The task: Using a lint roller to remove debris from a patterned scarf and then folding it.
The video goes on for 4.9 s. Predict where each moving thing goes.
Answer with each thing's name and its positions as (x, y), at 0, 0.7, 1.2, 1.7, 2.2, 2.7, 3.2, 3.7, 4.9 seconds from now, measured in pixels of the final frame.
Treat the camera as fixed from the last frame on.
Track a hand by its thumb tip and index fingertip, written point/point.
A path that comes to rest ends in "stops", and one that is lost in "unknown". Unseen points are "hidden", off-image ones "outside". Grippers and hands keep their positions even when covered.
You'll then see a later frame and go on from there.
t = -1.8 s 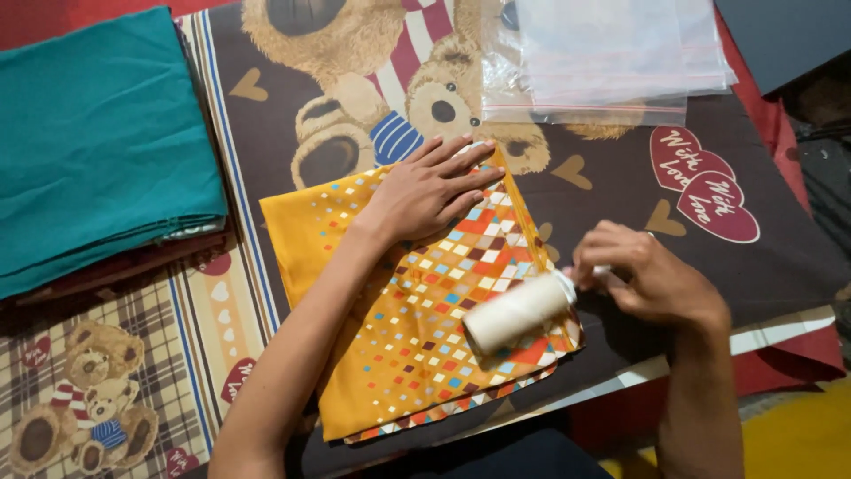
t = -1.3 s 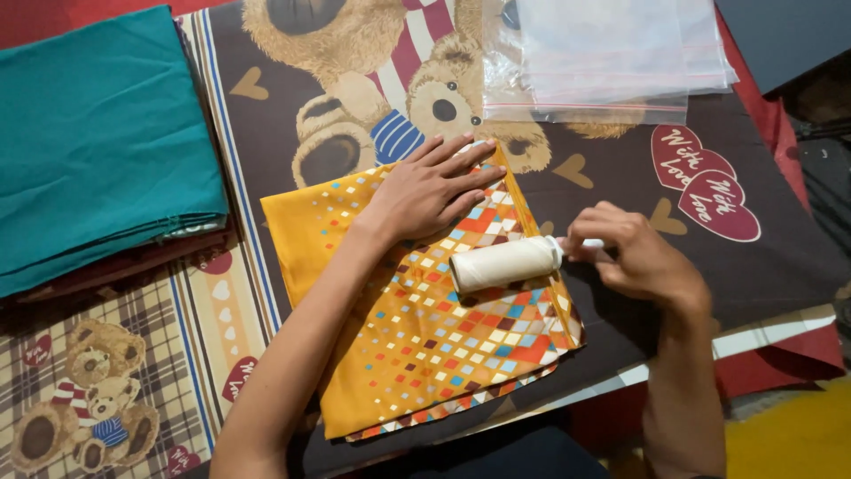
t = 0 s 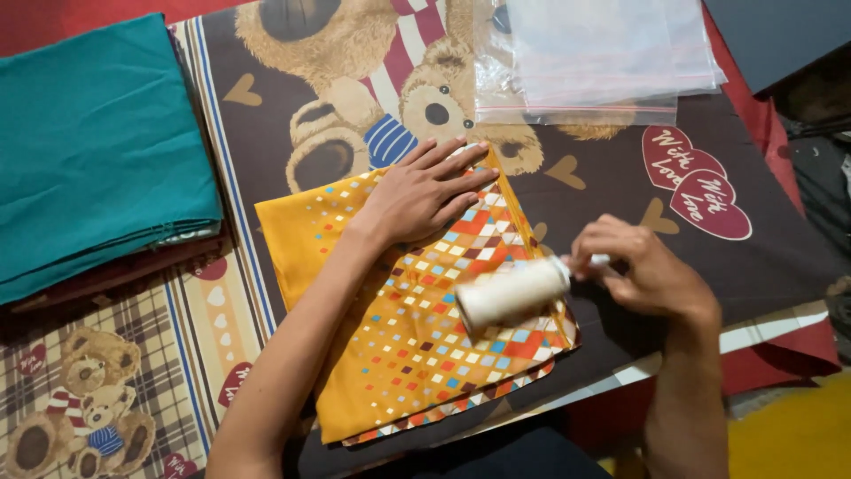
white lint roller: (543, 282) (466, 281) (464, 311) (466, 311) (464, 296) (467, 314) (458, 280) (420, 267) (425, 296)
left hand: (475, 199)/(498, 173) (451, 209)/(470, 174) (451, 208)/(471, 172) (451, 206)/(470, 171) (452, 207)/(469, 172) (452, 207)/(470, 171) (451, 205)/(469, 172) (415, 194)/(434, 166) (404, 198)/(426, 172)
right hand: (589, 268)/(581, 275) (516, 277)/(517, 287) (521, 290)/(512, 302) (528, 284)/(514, 295) (521, 282)/(513, 296) (524, 289)/(515, 303) (517, 278)/(504, 285) (471, 271)/(467, 281) (480, 287)/(466, 297)

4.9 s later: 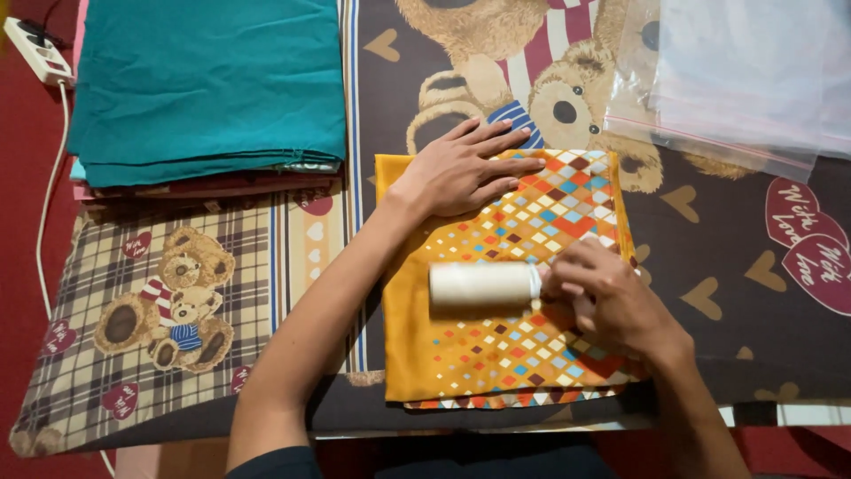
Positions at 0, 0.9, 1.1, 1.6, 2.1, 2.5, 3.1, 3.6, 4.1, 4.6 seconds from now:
white lint roller: (513, 283) (516, 276) (516, 312) (516, 280) (466, 248) (453, 287) (454, 320) (446, 274) (450, 321) (454, 256)
left hand: (517, 183)/(544, 164) (517, 183)/(545, 163) (517, 183)/(545, 163) (517, 183)/(546, 163) (497, 179)/(519, 164) (487, 181)/(508, 163) stops
right hand: (573, 289)/(559, 295) (577, 285)/(562, 296) (581, 294)/(562, 303) (576, 287)/(561, 295) (522, 255)/(514, 260) (508, 289)/(502, 288) (501, 296)/(498, 302) (495, 283)/(495, 288) (496, 292)/(495, 303) (498, 269)/(497, 277)

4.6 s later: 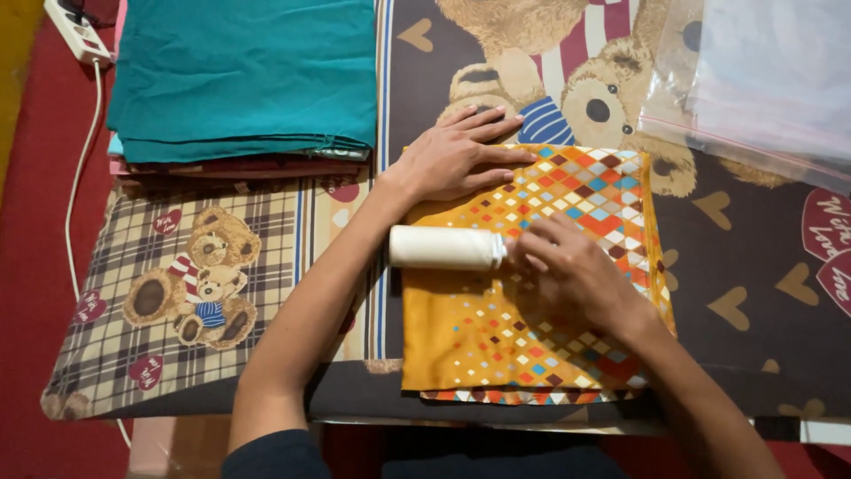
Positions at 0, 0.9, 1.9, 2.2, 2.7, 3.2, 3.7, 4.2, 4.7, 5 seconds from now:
white lint roller: (477, 249) (482, 314) (486, 340) (483, 338) (496, 380) (506, 348) (543, 284) (543, 335) (553, 328) (550, 345)
left hand: (514, 176)/(536, 156) (549, 231)/(580, 196) (548, 231)/(579, 196) (548, 230)/(579, 197) (547, 229)/(579, 196) (547, 229)/(579, 196) (556, 230)/(588, 199) stops
right hand: (521, 264)/(521, 272) (522, 328)/(515, 320) (528, 345)/(526, 344) (533, 343)/(527, 343) (546, 358)/(538, 360) (548, 342)/(544, 350) (593, 293)/(579, 290) (592, 329)/(587, 338) (607, 334)/(585, 338) (597, 340)/(580, 338)

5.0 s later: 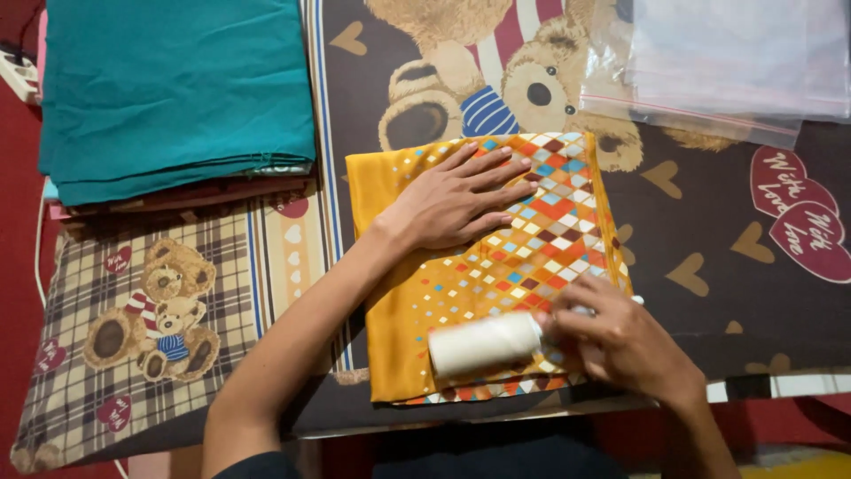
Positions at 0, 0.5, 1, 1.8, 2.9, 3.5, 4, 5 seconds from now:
white lint roller: (516, 337) (518, 362) (511, 338) (510, 362) (554, 327) (548, 314) (553, 352) (554, 331)
left hand: (509, 221)/(537, 181) (510, 221)/(537, 182) (509, 221)/(536, 182) (510, 222)/(538, 183) (557, 208)/(588, 184) (554, 208)/(586, 179) stops
right hand: (561, 326)/(544, 326) (569, 343)/(555, 351) (557, 333)/(549, 339) (562, 349)/(546, 352) (598, 319)/(601, 329) (596, 324)/(579, 318) (612, 339)/(597, 342) (620, 330)/(594, 334)

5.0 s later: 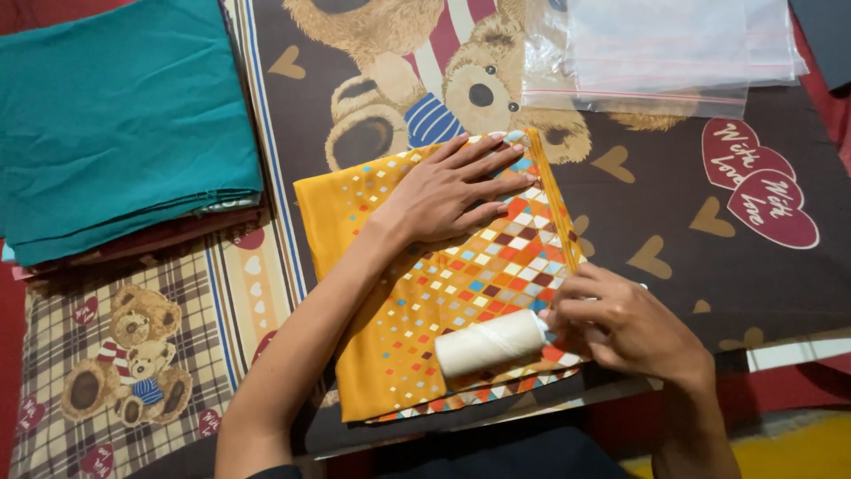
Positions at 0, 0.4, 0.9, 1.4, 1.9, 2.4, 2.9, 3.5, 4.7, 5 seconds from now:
white lint roller: (520, 334) (554, 272) (555, 275) (553, 291) (564, 342) (565, 348) (582, 312) (590, 318) (681, 182) (681, 182)
yellow diamond-patterned scarf: (444, 277) (443, 283) (448, 279) (449, 279) (447, 278) (446, 279) (446, 280) (446, 283) (439, 284) (530, 247)
left hand: (504, 210)/(534, 176) (520, 201)/(547, 174) (525, 200)/(554, 171) (525, 201)/(555, 171) (524, 201)/(554, 170) (524, 201)/(554, 171) (525, 201)/(555, 171) (525, 200)/(554, 171) (502, 169)/(502, 145) (592, 106)/(624, 81)
right hand: (584, 325)/(557, 332) (606, 270)/(592, 275) (614, 274)/(593, 275) (613, 292)/(593, 296) (622, 324)/(599, 331) (614, 327)/(597, 336) (638, 298)/(616, 306) (632, 301)/(627, 308) (524, 312)/(569, 281) (626, 300)/(644, 290)

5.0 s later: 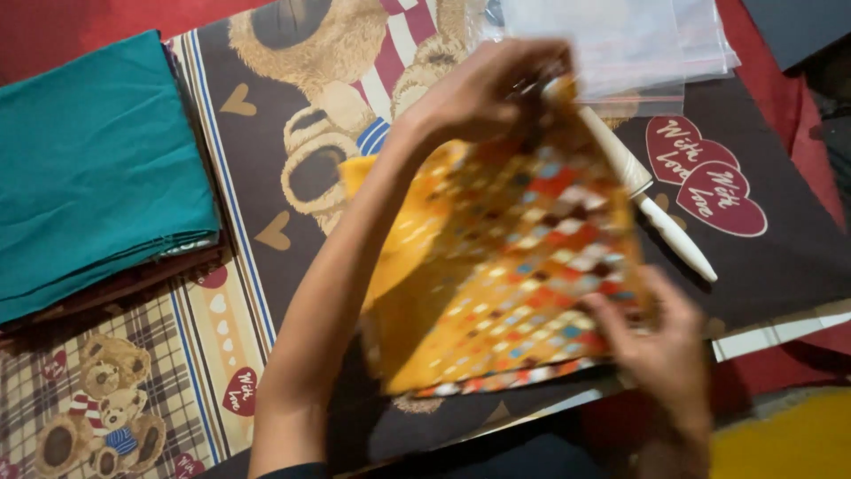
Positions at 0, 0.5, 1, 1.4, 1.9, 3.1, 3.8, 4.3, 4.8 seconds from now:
yellow diamond-patterned scarf: (492, 257) (455, 230) (404, 263) (397, 267) (396, 267) (385, 267) (393, 271) (396, 262) (395, 263)
left hand: (529, 118)/(554, 92) (301, 149)/(330, 150) (308, 256)/(327, 224) (343, 328)/(359, 298) (329, 367)/(326, 341) (408, 397)/(356, 327) (336, 387)/(345, 383) (400, 394)/(368, 356) (436, 342)/(432, 296)
right hand: (587, 302)/(604, 291) (439, 359)/(411, 327) (406, 379)/(388, 349) (504, 332)/(507, 286) (516, 324)/(525, 286) (529, 277)/(541, 262) (523, 312)/(540, 283) (545, 261)/(565, 258) (544, 259)/(551, 234)

